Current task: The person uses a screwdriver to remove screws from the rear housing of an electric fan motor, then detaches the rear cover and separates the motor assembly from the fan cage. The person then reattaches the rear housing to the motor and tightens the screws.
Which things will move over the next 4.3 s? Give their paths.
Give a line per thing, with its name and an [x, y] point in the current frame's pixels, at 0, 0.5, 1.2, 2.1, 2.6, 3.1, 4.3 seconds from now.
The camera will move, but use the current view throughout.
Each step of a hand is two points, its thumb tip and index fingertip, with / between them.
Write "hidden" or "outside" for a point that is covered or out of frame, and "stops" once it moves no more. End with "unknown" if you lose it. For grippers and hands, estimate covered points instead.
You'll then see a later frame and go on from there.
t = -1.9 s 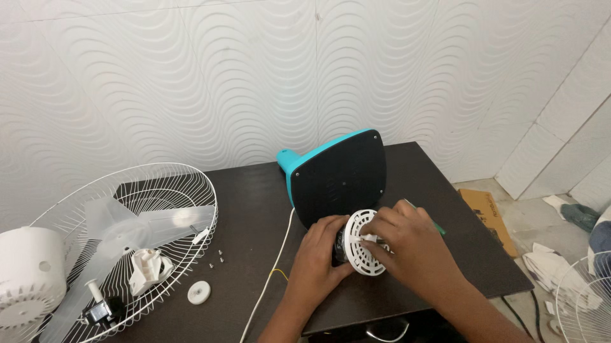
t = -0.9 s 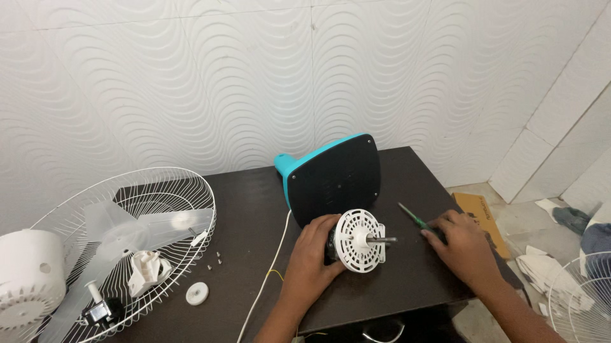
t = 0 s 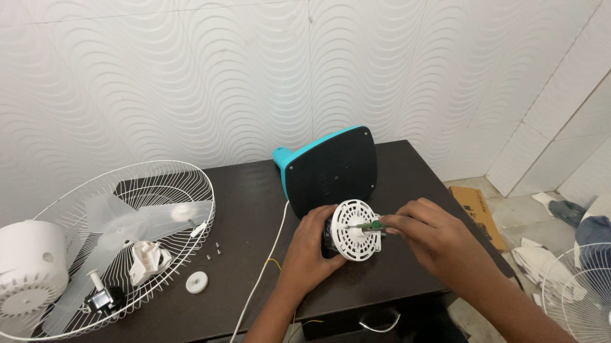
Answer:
green screwdriver: [374, 226] [369, 224] [366, 225] [359, 225] [355, 228] [365, 230] [355, 229]
right hand: [392, 237]/[384, 220] [383, 230]/[378, 215] [377, 223]/[382, 214] [363, 233]/[383, 227] [361, 233]/[380, 227] [363, 242]/[368, 223] [358, 237]/[367, 227]

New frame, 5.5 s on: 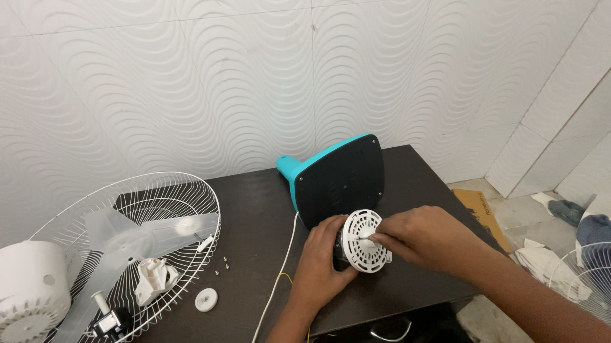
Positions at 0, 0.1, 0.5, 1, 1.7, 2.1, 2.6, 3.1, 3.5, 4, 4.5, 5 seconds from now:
fan motor with white slotted cover: [361, 241] [361, 241] [361, 240] [362, 241] [361, 242] [359, 258] [355, 254] stops
green screwdriver: [369, 237] [370, 237] [372, 236] [372, 237] [374, 239] [372, 259] [362, 258] [360, 259] [360, 257] [363, 260] [369, 261] [372, 266]
left hand: [364, 271]/[346, 219] [364, 268]/[346, 218] [363, 268]/[346, 217] [363, 269]/[347, 218] [364, 270]/[346, 218] [373, 271]/[351, 224] [371, 273]/[350, 231] [369, 275]/[350, 233] [370, 271]/[348, 233] [371, 270]/[350, 230] stops
right hand: [375, 243]/[385, 239] [378, 239]/[387, 236] [379, 245]/[383, 235] [377, 246]/[392, 237] [378, 249]/[391, 239] [385, 269]/[382, 252] [385, 270]/[377, 260] [371, 274]/[375, 261] [370, 274]/[377, 263] [389, 273]/[379, 260] [373, 265]/[381, 271] [388, 282]/[385, 265]

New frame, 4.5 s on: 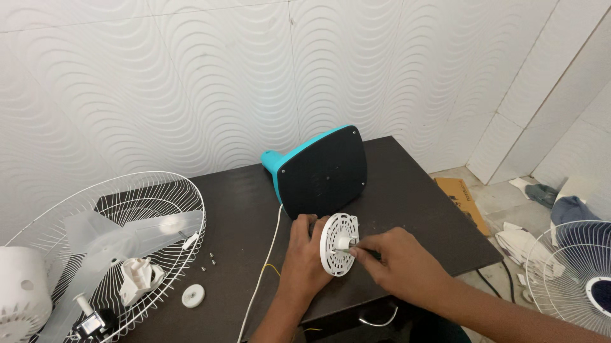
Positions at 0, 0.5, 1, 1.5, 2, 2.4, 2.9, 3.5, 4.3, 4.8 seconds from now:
green screwdriver: [350, 251] [353, 255] [353, 257] [351, 257] [353, 259] [376, 263] [362, 260] [357, 259] [351, 257] [354, 261]
right hand: [354, 254]/[362, 260] [368, 270]/[366, 254] [357, 267]/[363, 262] [356, 262]/[355, 265] [358, 258]/[352, 275] [371, 270]/[367, 255] [368, 271]/[364, 257] [373, 269]/[362, 255] [377, 267]/[360, 252] [363, 274]/[358, 260]

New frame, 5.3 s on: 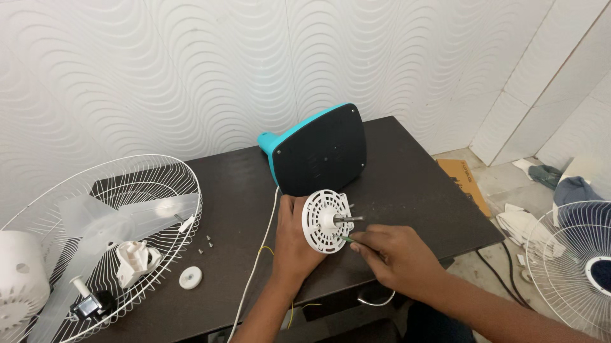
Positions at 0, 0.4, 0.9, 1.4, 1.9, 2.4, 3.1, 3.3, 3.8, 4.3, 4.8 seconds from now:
green screwdriver: [352, 241] [343, 231] [333, 226] [329, 227] [324, 227] [331, 234] [391, 184] [397, 194] [383, 197] [388, 188] [388, 188]
left hand: [342, 233]/[317, 200] [339, 233]/[315, 201] [343, 236]/[318, 201] [343, 236]/[318, 201] [342, 235]/[318, 201] [341, 234]/[318, 204] [341, 233]/[317, 203] [342, 234]/[321, 201] [343, 242]/[318, 195] [335, 253]/[309, 192] [196, 246]/[198, 230]
right hand: [356, 250]/[352, 243] [362, 244]/[356, 228] [352, 235]/[340, 224] [354, 239]/[340, 224] [351, 241]/[339, 226] [342, 240]/[340, 231] [387, 185]/[387, 176] [394, 192]/[394, 183] [385, 204]/[390, 193] [376, 218]/[374, 193] [376, 220]/[375, 198]

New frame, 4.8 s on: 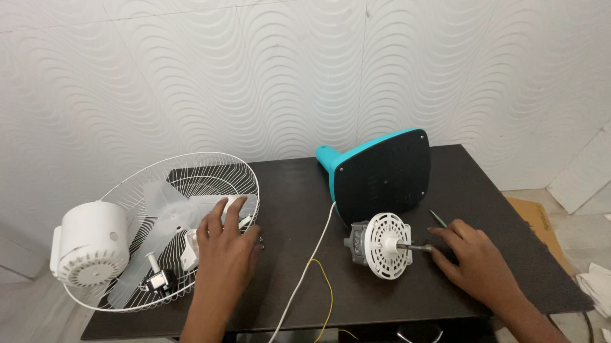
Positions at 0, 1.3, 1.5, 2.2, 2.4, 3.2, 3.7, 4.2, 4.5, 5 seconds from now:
fan motor with white slotted cover: [383, 245] [383, 245] [383, 245] [383, 245] [394, 241] [383, 246] [361, 254] [347, 258] stops
small metal screw: hidden [423, 246] [435, 238] [420, 240] [428, 228] [416, 241] [412, 239] [378, 250] [373, 257] [365, 260]
left hand: [254, 247]/[257, 233] [417, 253]/[415, 244] [431, 244]/[427, 240] [422, 243]/[416, 239] [428, 273]/[389, 207] [397, 285]/[368, 216] [380, 266]/[357, 233] [370, 270]/[347, 233] stops
right hand: [431, 254]/[432, 230] [443, 249]/[441, 227] [444, 247]/[443, 220] [429, 251]/[424, 239] [433, 235]/[431, 227] [418, 244]/[417, 237] [417, 242]/[414, 237] [386, 261]/[382, 248] [379, 266]/[377, 258] [372, 268]/[372, 261]

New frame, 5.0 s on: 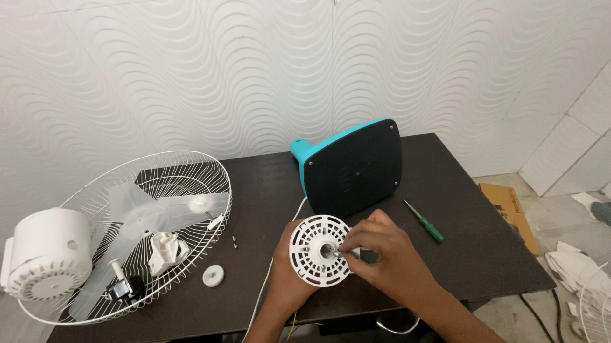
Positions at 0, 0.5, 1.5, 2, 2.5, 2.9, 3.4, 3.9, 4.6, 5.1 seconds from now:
green screwdriver: [425, 221] [425, 221] [425, 221] [418, 218] [399, 239] [365, 254] [360, 254] [366, 254] [357, 253] [364, 251]
right hand: [343, 259]/[342, 251] [344, 259]/[340, 250] [340, 259]/[340, 249] [405, 223]/[415, 205] [394, 242]/[391, 231] [375, 258]/[366, 245] [369, 258]/[363, 246] [372, 256]/[372, 244] [361, 246]/[379, 242] [365, 255]/[374, 242]

